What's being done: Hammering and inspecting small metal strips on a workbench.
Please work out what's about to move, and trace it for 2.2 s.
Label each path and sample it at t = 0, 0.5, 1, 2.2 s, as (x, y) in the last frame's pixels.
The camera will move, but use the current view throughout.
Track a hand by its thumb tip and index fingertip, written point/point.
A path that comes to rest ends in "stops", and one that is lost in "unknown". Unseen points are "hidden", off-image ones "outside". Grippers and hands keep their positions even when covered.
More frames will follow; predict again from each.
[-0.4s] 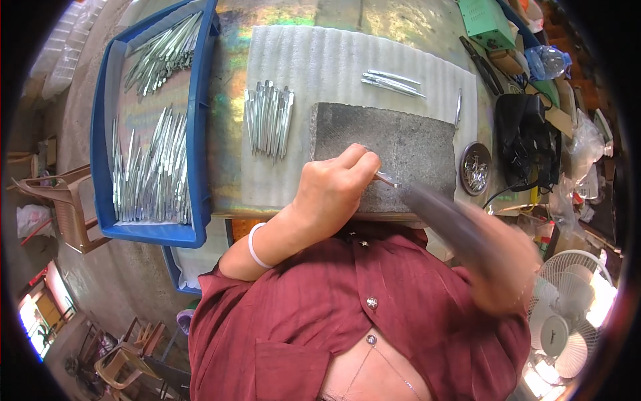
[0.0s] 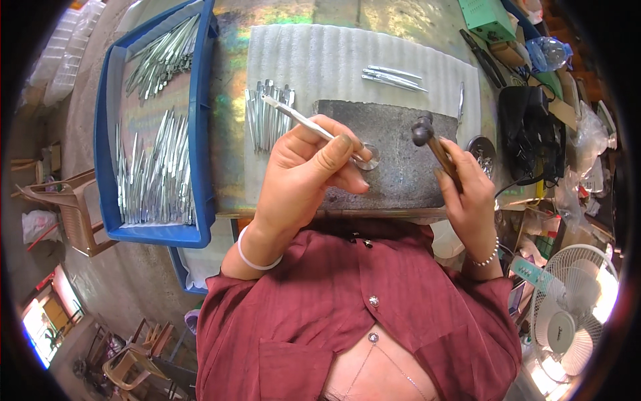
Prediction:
small wooden-handled hammer: (439, 153) (425, 159) stops
slim silver metal strip: (317, 128) (327, 127) (349, 133) (404, 166)
slim silver metal strip: (461, 101) (461, 101) (464, 106) (441, 158)
left hand: (343, 139)/(354, 144) (349, 141)/(355, 132) (373, 159)/(363, 130) (396, 179)/(397, 160)
right hand: (447, 174)/(448, 140) (452, 129)/(456, 114) (464, 89)/(469, 78) (415, 170)/(420, 159)

